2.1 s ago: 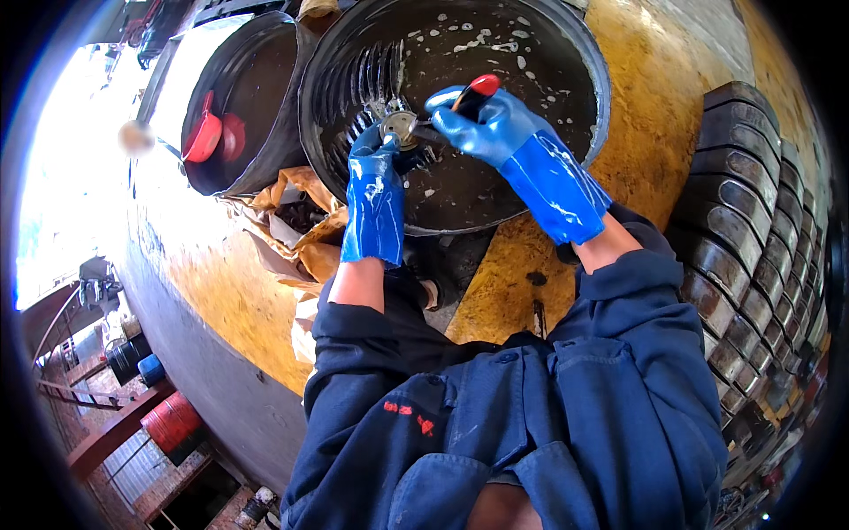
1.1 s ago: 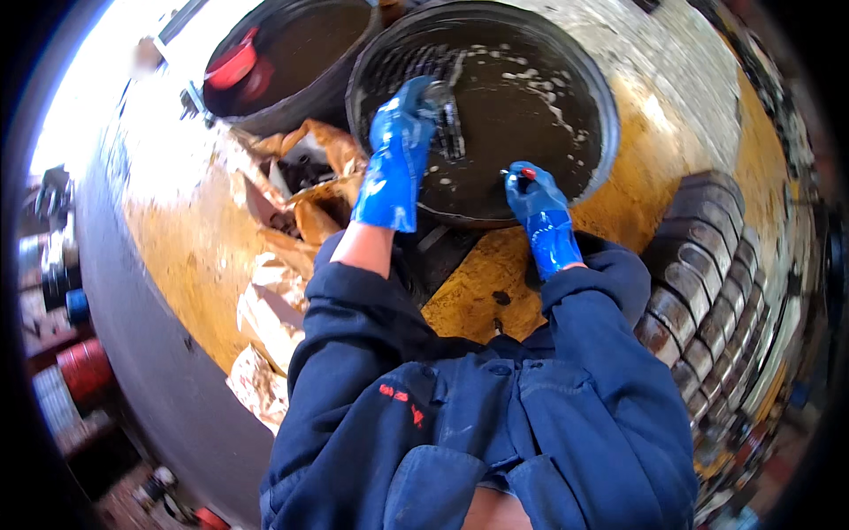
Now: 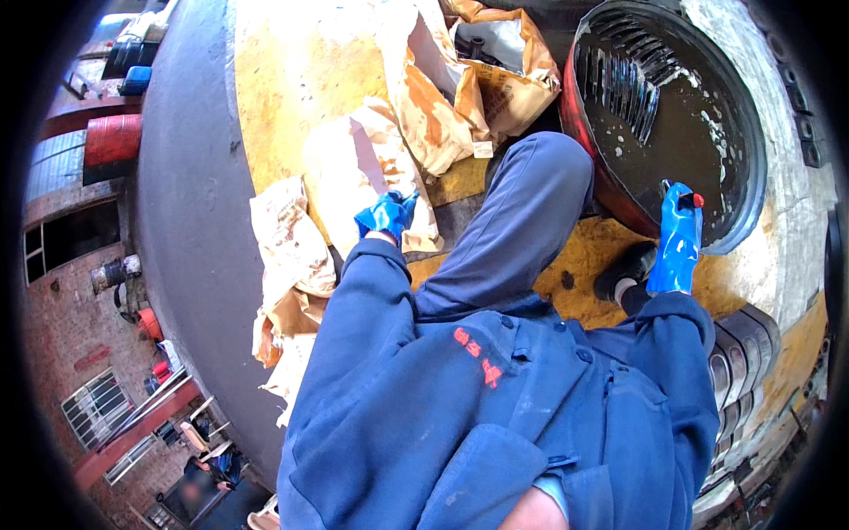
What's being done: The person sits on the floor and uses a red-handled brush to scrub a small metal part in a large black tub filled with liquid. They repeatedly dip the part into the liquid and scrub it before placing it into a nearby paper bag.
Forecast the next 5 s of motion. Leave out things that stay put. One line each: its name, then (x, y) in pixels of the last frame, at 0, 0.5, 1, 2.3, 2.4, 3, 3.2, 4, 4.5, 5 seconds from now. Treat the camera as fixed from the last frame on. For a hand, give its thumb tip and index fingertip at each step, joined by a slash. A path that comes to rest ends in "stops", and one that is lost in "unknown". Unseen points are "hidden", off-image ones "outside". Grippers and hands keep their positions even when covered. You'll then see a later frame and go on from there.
red-handled brush: (685, 199) (680, 199) (696, 182) (717, 156) (716, 155) (713, 148) (712, 149) (665, 179) (671, 177) (697, 164)
round perforated metal part: hidden hidden hidden hidden hidden hidden hidden hidden (633, 175) (623, 134)
left hand: (393, 195)/(396, 199) (400, 168)/(410, 158) (637, 98)/(636, 81) (602, 172)/(625, 163) (602, 170)/(625, 162) (592, 169)/(595, 162) (595, 183)/(604, 180) (629, 191)/(622, 179) (635, 185)/(631, 176) (625, 127)/(623, 122)
right hand: (671, 182)/(668, 186) (673, 187)/(669, 193) (694, 177)/(691, 187) (718, 163)/(707, 162) (717, 162)/(705, 161) (715, 157)/(707, 155) (713, 158)/(704, 159) (663, 182)/(664, 184) (666, 182)/(664, 182) (692, 156)/(680, 165)

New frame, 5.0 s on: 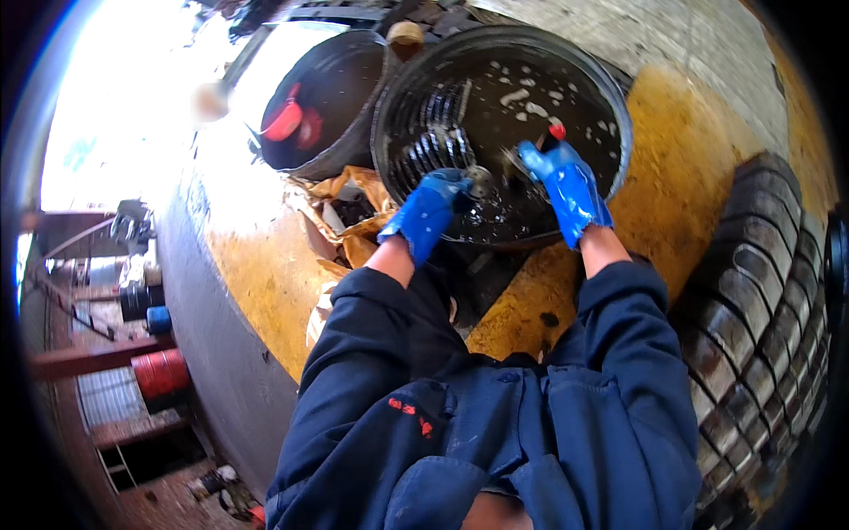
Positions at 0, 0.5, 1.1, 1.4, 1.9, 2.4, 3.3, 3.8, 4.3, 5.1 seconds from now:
red-handled brush: (540, 144) (522, 139) (533, 149) (508, 148) (492, 192) (501, 167) (522, 155) (539, 163) (513, 151) (508, 150)
round perforated metal part: (476, 183) (483, 174) (475, 170) (478, 165) (477, 175) (469, 168) (474, 171) (465, 178) stops
left hand: (471, 177)/(470, 173) (475, 176)/(474, 165) (470, 170)/(470, 164) (465, 156)/(478, 156) (465, 169)/(465, 168) (456, 162)/(458, 162) (471, 151)/(480, 158) (448, 143)/(475, 149) (448, 149)/(466, 159) (452, 146)/(472, 150)
right hand: (525, 146)/(532, 160) (504, 143)/(509, 147) (520, 149)/(531, 160) (493, 150)/(494, 161) (485, 196)/(488, 188) (484, 175)/(484, 166) (502, 147)/(500, 160) (531, 166)/(540, 175) (498, 147)/(498, 145) (482, 152)/(484, 159)

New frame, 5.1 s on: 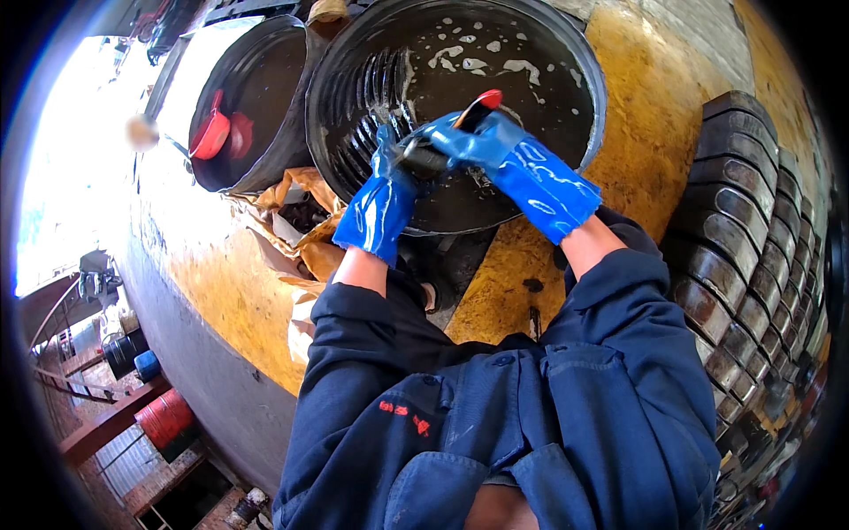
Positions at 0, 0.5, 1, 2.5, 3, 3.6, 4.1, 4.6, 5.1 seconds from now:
red-handled brush: (463, 123) (459, 133) (501, 155) (515, 159) (513, 160) (513, 160) (516, 158) (530, 136) (530, 129)
round perforated metal part: (423, 159) (423, 159) (433, 129) (467, 146) (468, 148) (470, 148) (474, 148) (271, 202) (371, 318)
left hand: (397, 127)/(419, 126) (394, 128)/(419, 128) (431, 124)/(438, 116) (475, 153)/(468, 144) (474, 153)/(473, 144) (477, 157)/(473, 145) (478, 156)/(476, 144) (276, 205)/(283, 192) (375, 321)/(374, 317)
right hand: (434, 133)/(437, 139) (452, 143)/(455, 142) (497, 149)/(498, 141) (501, 162)/(507, 157) (501, 161)/(506, 159) (501, 162)/(506, 158) (501, 162)/(507, 157) (521, 144)/(517, 145) (515, 140)/(515, 144)

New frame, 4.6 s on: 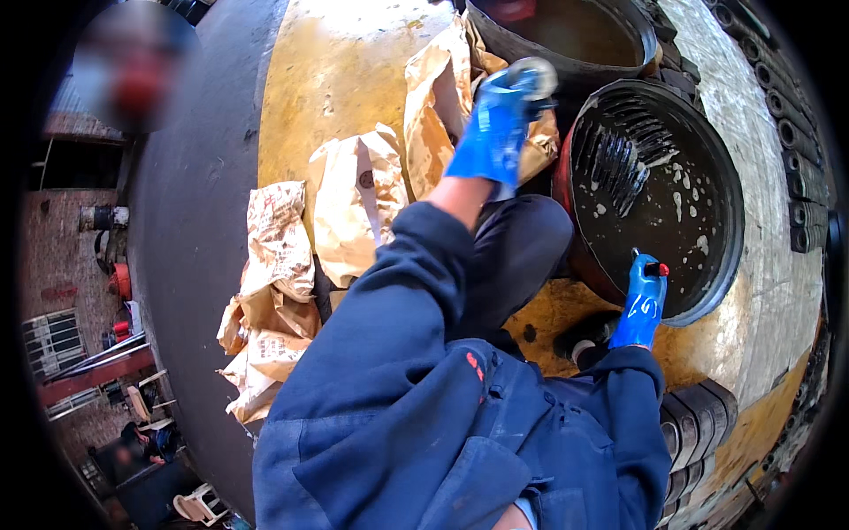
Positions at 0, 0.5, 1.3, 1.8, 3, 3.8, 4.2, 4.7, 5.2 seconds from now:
red-handled brush: (651, 268) (658, 266) (644, 256) (657, 241) (674, 240) (660, 235) (687, 242) (665, 240) (660, 212)
round perforated metal part: (533, 79) (404, 213) hidden hidden hidden hidden hidden hidden hidden
round perforated metal part: hidden hidden hidden hidden hidden hidden (624, 205) (620, 184) (622, 190)
left hand: (536, 86)/(545, 88) (405, 218)/(406, 214) (531, 98)/(546, 96) (608, 242)/(626, 223) (595, 240)/(604, 229) (595, 222)/(598, 221) (609, 203)/(615, 197) (623, 186)/(629, 183) (626, 169)/(631, 184)
right hand: (643, 264)/(639, 261) (645, 258)/(640, 260) (636, 247)/(631, 254) (653, 239)/(653, 244) (672, 243)/(669, 243) (656, 241)/(653, 240) (667, 216)/(660, 225) (664, 235)/(660, 244) (656, 207)/(655, 202)

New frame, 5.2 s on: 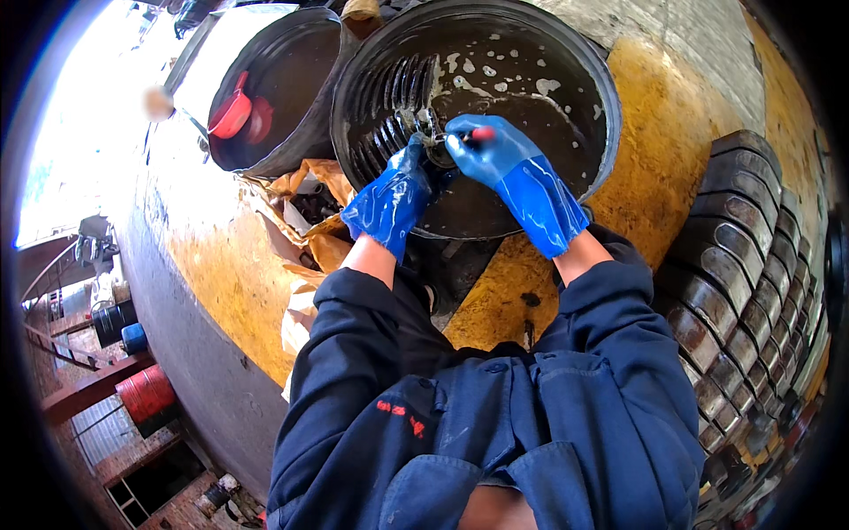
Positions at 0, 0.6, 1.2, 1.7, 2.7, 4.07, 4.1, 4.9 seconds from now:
red-handled brush: (464, 136) (516, 121) (512, 118) (480, 139) (508, 126) (533, 175) stops
round perforated metal part: (439, 150) (443, 144) (440, 155) (438, 155) (425, 146) (483, 148) stops
left hand: (420, 134)/(440, 135) (438, 147)/(445, 137) (420, 122)/(446, 123) (411, 121)/(444, 126) (430, 125)/(441, 115) (492, 159)/(489, 141) stops
right hand: (454, 141)/(453, 135) (500, 120)/(502, 132) (493, 118)/(496, 121) (466, 143)/(461, 137) (496, 126)/(501, 121) (524, 171)/(529, 162) stops

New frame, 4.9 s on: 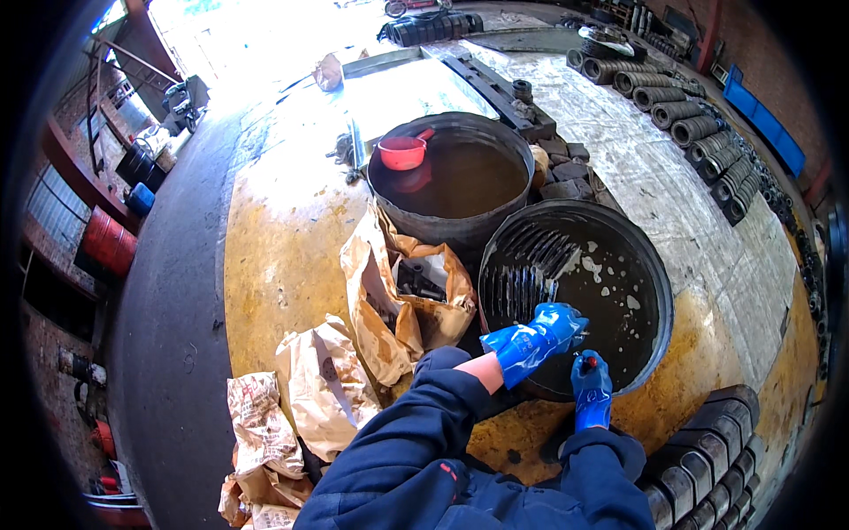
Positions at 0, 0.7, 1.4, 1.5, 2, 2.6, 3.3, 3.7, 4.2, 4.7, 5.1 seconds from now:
red-handled brush: (585, 364) (595, 356) (606, 354) (604, 355) (593, 353) (599, 339) (607, 327) (605, 329) (603, 326) (604, 325) (595, 325)
round perforated metal part: (573, 329) (541, 258) (379, 391) (347, 384) hidden hidden hidden hidden hidden hidden hidden
left hand: (577, 340)/(581, 324) (535, 238)/(545, 235) (369, 392)/(376, 388) (349, 387)/(356, 382) (367, 329)/(374, 320) (565, 361)/(573, 338) (549, 379)/(561, 355) (554, 377)/(563, 352) (551, 381)/(557, 368) (543, 369)/(559, 359) (538, 375)/(539, 371)
right hand: (581, 359)/(588, 354) (584, 353)/(585, 350) (594, 351)/(594, 353) (593, 351)/(592, 353) (587, 349)/(587, 354) (597, 336)/(595, 343) (604, 328)/(603, 334) (603, 329)/(603, 335) (600, 326)/(599, 336) (599, 328)/(600, 332) (592, 328)/(592, 330)

